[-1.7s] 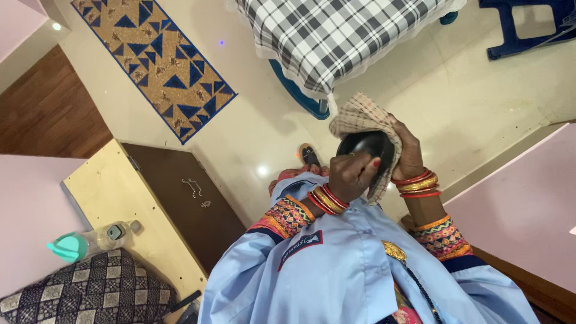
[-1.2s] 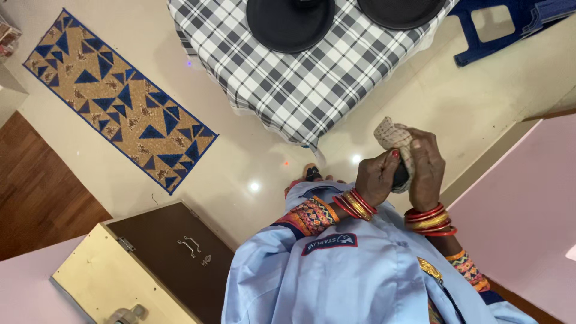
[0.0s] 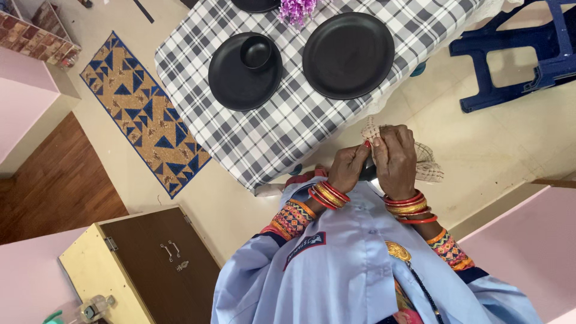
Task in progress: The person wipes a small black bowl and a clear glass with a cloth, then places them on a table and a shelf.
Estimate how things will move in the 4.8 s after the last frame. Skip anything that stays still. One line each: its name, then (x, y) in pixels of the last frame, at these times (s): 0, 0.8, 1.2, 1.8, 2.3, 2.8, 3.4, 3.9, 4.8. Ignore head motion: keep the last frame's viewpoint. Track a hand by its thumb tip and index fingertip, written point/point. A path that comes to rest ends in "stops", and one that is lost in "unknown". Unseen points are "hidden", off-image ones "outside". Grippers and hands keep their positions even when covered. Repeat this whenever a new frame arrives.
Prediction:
small black bowl: (369, 166) (373, 119) (356, 131) (342, 128) (325, 132) (311, 114) (300, 118) (285, 117) (255, 117)
beige checked cloth: (400, 153) (363, 86) (335, 97) (318, 101) (321, 95) (315, 117) (291, 79) (268, 94) (272, 123)
left hand: (369, 147)/(369, 160) (351, 115)/(369, 123) (344, 122)/(354, 133) (328, 119)/(346, 127) (304, 115)/(323, 102) (292, 114)/(313, 104) (274, 115)/(291, 108) (258, 114)/(279, 107) (242, 114)/(252, 99)
right hand: (382, 139)/(380, 136) (389, 84)/(365, 84) (358, 103)/(346, 98) (336, 95)/(324, 85) (323, 129)/(323, 105) (325, 142)/(326, 137) (295, 110)/(296, 100) (271, 121)/(271, 110) (261, 125)/(267, 111)

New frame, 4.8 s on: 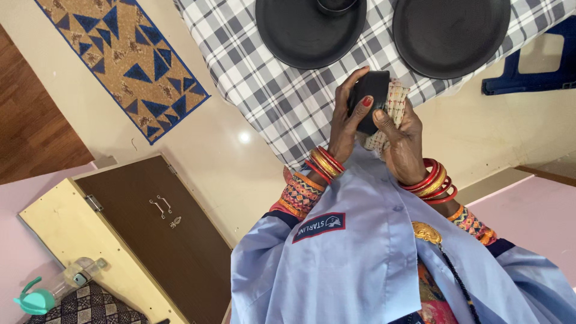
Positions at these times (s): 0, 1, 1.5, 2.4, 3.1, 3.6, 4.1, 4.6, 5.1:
small black bowl: (369, 101) (339, 108) (350, 95) (414, 57) (432, 12) outside outside stops
beige checked cloth: (389, 112) (352, 123) (372, 111) (419, 107) (420, 75) (432, 64) (465, 97) (448, 120) (437, 120)
left hand: (360, 97)/(360, 71) (333, 100)/(334, 74) (338, 96)/(336, 76) (364, 90)/(366, 84) (376, 80)/(371, 77) (381, 78)/(379, 75) (391, 39)/(392, 34) outside outside
right hand: (377, 115)/(379, 92) (356, 134)/(345, 123) (384, 102)/(375, 90) (420, 77)/(410, 89) (432, 31)/(425, 47) (448, 16)/(434, 33) (454, 68)/(445, 86) (430, 107)/(431, 120) (418, 108)/(420, 118)

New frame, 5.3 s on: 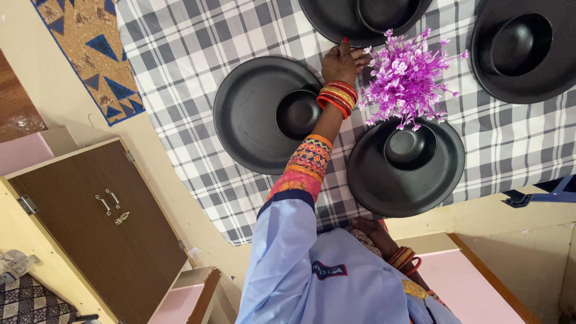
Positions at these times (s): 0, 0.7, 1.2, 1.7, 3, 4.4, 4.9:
beige checked cloth: (364, 239) (363, 246) (367, 245) (393, 230) (401, 230) (400, 231) (375, 242)
round black plate: (364, 11) hidden hidden hidden hidden (344, 26) hidden
left hand: (345, 40)/(355, 47) (336, 34)/(345, 38) (322, 38)/(327, 38) (374, 166)/(374, 156) (371, 114)/(366, 94) (379, 102)/(374, 70) (361, 170)/(350, 147)
right hand: (354, 220)/(351, 230) (352, 228)/(346, 223) (369, 223)/(360, 226) (410, 215)/(405, 215) (419, 212)/(416, 219) (420, 213)/(417, 219) (379, 226)/(377, 227)

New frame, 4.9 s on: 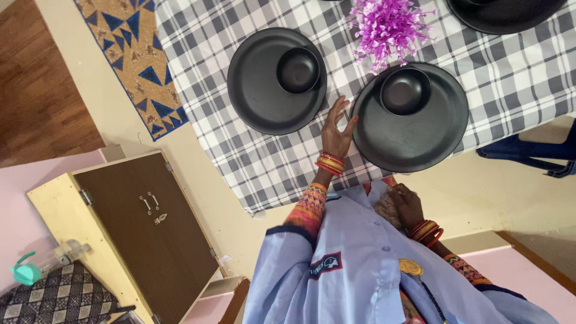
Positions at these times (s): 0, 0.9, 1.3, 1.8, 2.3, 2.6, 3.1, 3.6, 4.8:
beige checked cloth: (388, 207) (226, 246) (177, 244) (84, 166) (42, 63) outside outside outside outside
left hand: (357, 120)/(343, 96) (220, 246)/(230, 235) (170, 251)/(175, 243) (55, 178)/(66, 176) (2, 49)/(15, 53) outside outside outside outside
right hand: (390, 190)/(389, 193) (210, 228)/(213, 231) (163, 228)/(168, 232) (98, 160)/(105, 160) (66, 71)/(61, 63) outside outside outside outside

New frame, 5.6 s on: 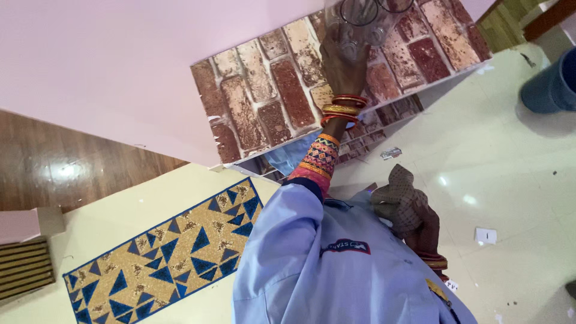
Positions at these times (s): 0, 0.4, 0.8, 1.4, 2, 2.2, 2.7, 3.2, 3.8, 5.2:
beige checked cloth: (399, 200) (389, 184) (408, 199) (282, 278) outside outside outside outside outside outside
clear drinking glass: (356, 27) (340, 78) (325, 222) (237, 309) outside outside outside outside outside outside
left hand: (367, 43)/(330, 25) (355, 86)/(320, 69) (335, 224)/(305, 216) (249, 305)/(213, 315) outside outside outside outside outside outside
right hand: (420, 203)/(408, 194) (406, 192)/(395, 177) (450, 202)/(418, 178) (288, 255)/(264, 251) outside outside outside outside outside outside

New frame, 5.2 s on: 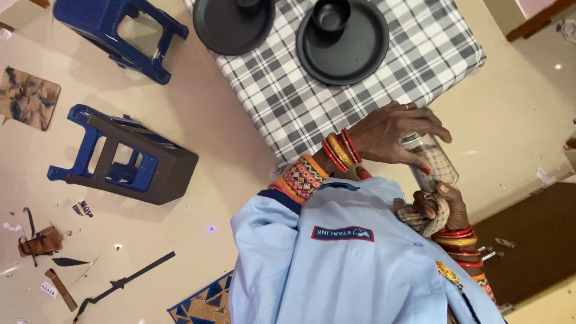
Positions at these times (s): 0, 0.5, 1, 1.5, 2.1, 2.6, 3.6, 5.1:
beige checked cloth: (427, 202) (415, 121) (451, 107) (453, 100) (453, 89) (441, 96) (408, 89) (335, 84)
clear drinking glass: (428, 160) (400, 100) (429, 88) (455, 81) (452, 81) (443, 85) (388, 72) (329, 73)
left hand: (416, 167)/(440, 139) (376, 59)/(373, 57) (398, 50)/(395, 49) (429, 42)/(427, 40) (426, 46)/(416, 44) (410, 56)/(404, 57) (349, 59)/(341, 48) (292, 59)/(294, 56)
right hand: (437, 183)/(417, 171) (407, 135)/(385, 105) (459, 107)/(425, 93) (454, 117)/(444, 84) (457, 107)/(452, 73) (452, 110)/(454, 88) (404, 99)/(394, 88) (353, 103)/(337, 76)

